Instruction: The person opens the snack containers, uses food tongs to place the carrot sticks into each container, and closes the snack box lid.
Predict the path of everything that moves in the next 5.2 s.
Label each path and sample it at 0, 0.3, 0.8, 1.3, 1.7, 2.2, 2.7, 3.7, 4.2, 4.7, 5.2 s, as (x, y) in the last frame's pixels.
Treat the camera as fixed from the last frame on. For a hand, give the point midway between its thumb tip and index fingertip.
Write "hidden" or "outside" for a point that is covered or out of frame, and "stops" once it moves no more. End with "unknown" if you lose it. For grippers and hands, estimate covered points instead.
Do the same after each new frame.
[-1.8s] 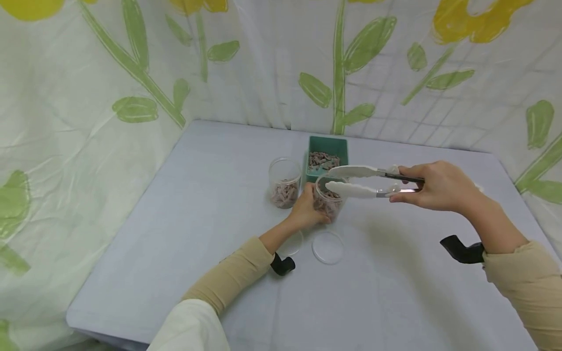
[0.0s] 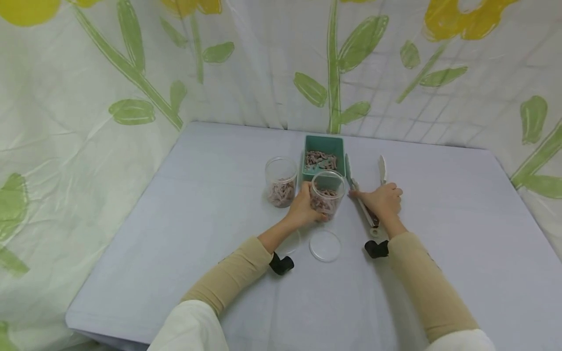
clear plastic snack jar: (281, 181) (281, 181) (281, 181) (281, 181) (281, 181) (281, 181) (282, 183) (295, 220) (295, 223) (292, 214) (301, 231)
round translucent lid: (289, 242) (289, 242) (289, 242) (289, 242) (289, 242) (289, 242) (281, 238) (313, 207) (313, 210) (309, 205) (314, 217)
left hand: (318, 201) (318, 201) (317, 200) (292, 207) (260, 190) (268, 181) (277, 184) (295, 219) (294, 222) (291, 216) (299, 235)
right hand: (368, 192) (367, 196) (367, 196) (380, 164) (320, 218) (278, 238) (277, 238) (312, 208) (310, 214) (306, 206) (316, 208)

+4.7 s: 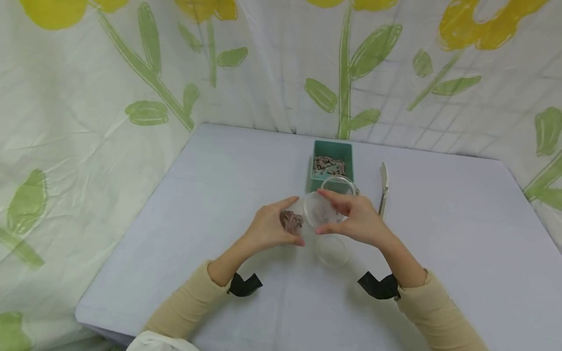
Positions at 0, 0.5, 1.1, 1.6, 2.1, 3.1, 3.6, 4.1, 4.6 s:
clear plastic snack jar: (299, 218) (309, 236) (307, 228) (301, 206) (306, 227) (304, 206) (302, 209) (298, 205) (289, 198)
round translucent lid: (321, 211) (326, 224) (322, 211) (313, 193) (319, 210) (317, 194) (312, 197) (307, 194) (291, 183)
left hand: (298, 220) (307, 240) (307, 229) (300, 208) (304, 226) (302, 207) (303, 210) (298, 206) (287, 196)
right hand: (315, 211) (325, 213) (318, 208) (317, 194) (317, 205) (316, 196) (311, 198) (311, 193) (317, 228)

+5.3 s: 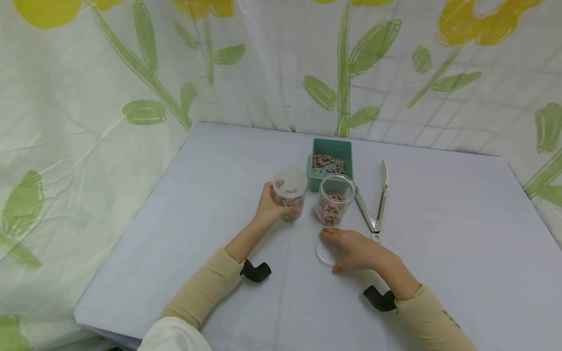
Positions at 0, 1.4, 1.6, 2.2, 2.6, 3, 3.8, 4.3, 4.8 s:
clear plastic snack jar: (335, 200) (335, 200) (332, 206) (333, 207) (340, 217) (343, 224) (344, 222) stops
round translucent lid: (330, 249) (367, 183) (366, 180) (351, 183) (358, 198) (357, 207) stops
left hand: (286, 196) (321, 223) (318, 214) (331, 202) (336, 213) (339, 218) (336, 217) stops
right hand: (324, 252) (364, 182) (363, 180) (349, 182) (356, 196) (355, 206) (351, 203) stops

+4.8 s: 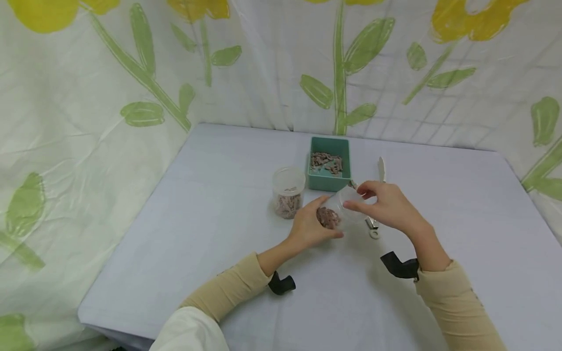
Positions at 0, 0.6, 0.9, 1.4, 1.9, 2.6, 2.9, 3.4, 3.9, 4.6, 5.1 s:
clear plastic snack jar: (338, 210) (338, 210) (336, 210) (347, 224) (334, 201) (341, 206) (338, 199) (343, 204) (341, 202) (337, 198) hidden
round translucent lid: (352, 200) (351, 202) (348, 200) (359, 203) (341, 190) (350, 194) (345, 188) (353, 194) (347, 191) (340, 187) hidden
left hand: (333, 215) (332, 214) (332, 214) (342, 221) (333, 207) (339, 209) (336, 201) (342, 207) (341, 203) (335, 200) unknown
right hand: (347, 197) (348, 200) (348, 199) (352, 197) (336, 188) (339, 190) (340, 184) (344, 190) (341, 188) (333, 185) unknown

